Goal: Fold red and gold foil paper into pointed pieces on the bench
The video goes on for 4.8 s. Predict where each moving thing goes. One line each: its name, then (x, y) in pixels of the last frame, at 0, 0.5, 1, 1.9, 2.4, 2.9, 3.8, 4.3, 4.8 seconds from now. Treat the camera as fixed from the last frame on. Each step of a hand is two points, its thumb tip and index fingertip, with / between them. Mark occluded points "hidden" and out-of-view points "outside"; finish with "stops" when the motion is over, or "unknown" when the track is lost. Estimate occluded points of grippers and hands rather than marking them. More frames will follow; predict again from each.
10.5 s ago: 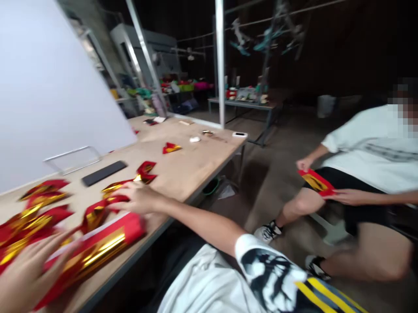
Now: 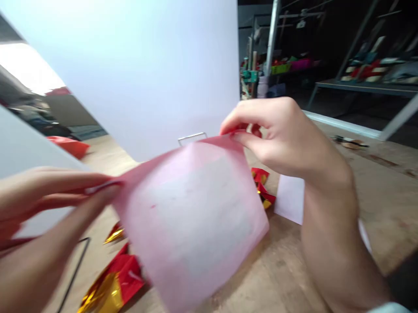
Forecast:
red and gold foil paper sheet: (193, 217) (177, 187) (176, 168) (185, 211) (179, 151) (186, 145) (190, 154) (186, 155) (190, 166)
right hand: (238, 136)/(224, 148) (236, 142)/(225, 145) (231, 144)/(223, 102) (240, 149)/(234, 162) (219, 121)/(221, 124) (218, 114)/(223, 120) (214, 120)/(220, 116) (207, 131)/(210, 107) (208, 137)/(207, 120)

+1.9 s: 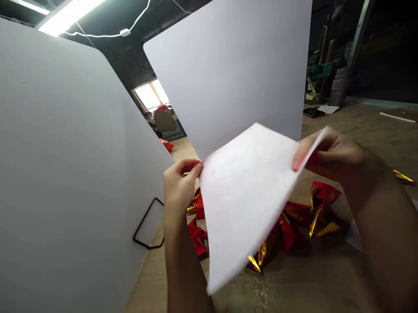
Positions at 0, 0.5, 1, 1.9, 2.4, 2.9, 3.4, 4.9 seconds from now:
red and gold foil paper sheet: (247, 198) (246, 154) (252, 149) (251, 156) (248, 157) (252, 165) stops
left hand: (203, 165)/(203, 165) (208, 161)/(204, 161) (206, 159)/(207, 159) (216, 164)/(214, 161) (213, 162)/(211, 159) (206, 161)/(209, 158) (208, 161)/(210, 159) (196, 167)/(194, 164)
right hand: (303, 158)/(294, 168) (282, 130)/(283, 133) (282, 125)/(285, 128) (275, 128)/(282, 125) (268, 138)/(272, 116) (269, 144)/(268, 127) (273, 143)/(274, 134) (283, 139)/(283, 130)

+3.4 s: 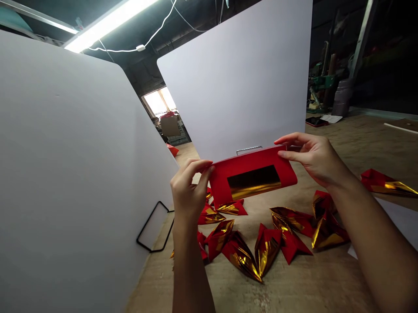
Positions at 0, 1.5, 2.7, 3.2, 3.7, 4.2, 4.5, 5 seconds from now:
red and gold foil paper sheet: (252, 176) (252, 175) (316, 288) outside outside outside stops
left hand: (213, 167)/(215, 165) (202, 173)/(200, 170) unknown
right hand: (274, 153)/(276, 144) (284, 149)/(285, 140) (357, 230)/(356, 217) (353, 288)/(329, 281) (355, 298)/(340, 298) outside outside outside

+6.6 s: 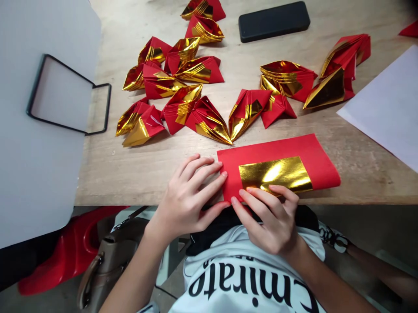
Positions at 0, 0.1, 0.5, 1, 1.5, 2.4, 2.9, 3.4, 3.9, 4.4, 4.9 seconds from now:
red and gold foil paper sheet: (274, 169) (274, 168) (272, 169) (269, 170) (268, 171) (265, 201) (261, 222) (250, 194) (244, 200) (242, 207) (247, 207)
left hand: (223, 201)/(228, 178) (223, 201)/(229, 177) (223, 200)/(230, 177) (222, 198)/(229, 177) (222, 197)/(230, 176) (227, 231)/(238, 231) (221, 214)/(238, 204) (228, 221)/(230, 226) (224, 224)/(225, 232) (222, 232)/(221, 240) (224, 235)/(185, 199)
right hand: (247, 210)/(232, 204) (249, 212)/(233, 203) (266, 208)/(254, 201) (301, 204)/(299, 196) (326, 199)/(326, 191) (283, 221)/(272, 216) (286, 229)/(288, 229) (286, 219)/(282, 226) (282, 226)/(279, 228) (281, 224)/(283, 228) (280, 219)/(288, 212)

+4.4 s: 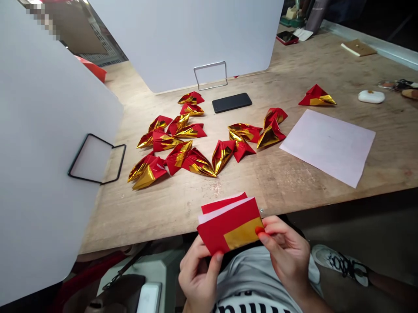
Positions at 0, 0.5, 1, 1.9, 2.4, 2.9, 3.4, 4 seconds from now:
red and gold foil paper sheet: (230, 225) (232, 222) (227, 239) (227, 245) (229, 241) (227, 248) (235, 243) (229, 233)
left hand: (217, 250)/(217, 259) (217, 248)/(186, 220) (223, 223)/(228, 204) (223, 217)/(225, 218) (219, 220)/(224, 224) (210, 221)/(206, 214) (214, 219)/(207, 212) (210, 209)/(197, 202)
right hand: (260, 234)/(263, 237) (260, 230)/(263, 222) (261, 233)/(256, 228) (256, 231)/(249, 224) (252, 230)/(247, 225) (251, 225)/(252, 230) (248, 234)/(233, 226) (243, 227)/(244, 247)

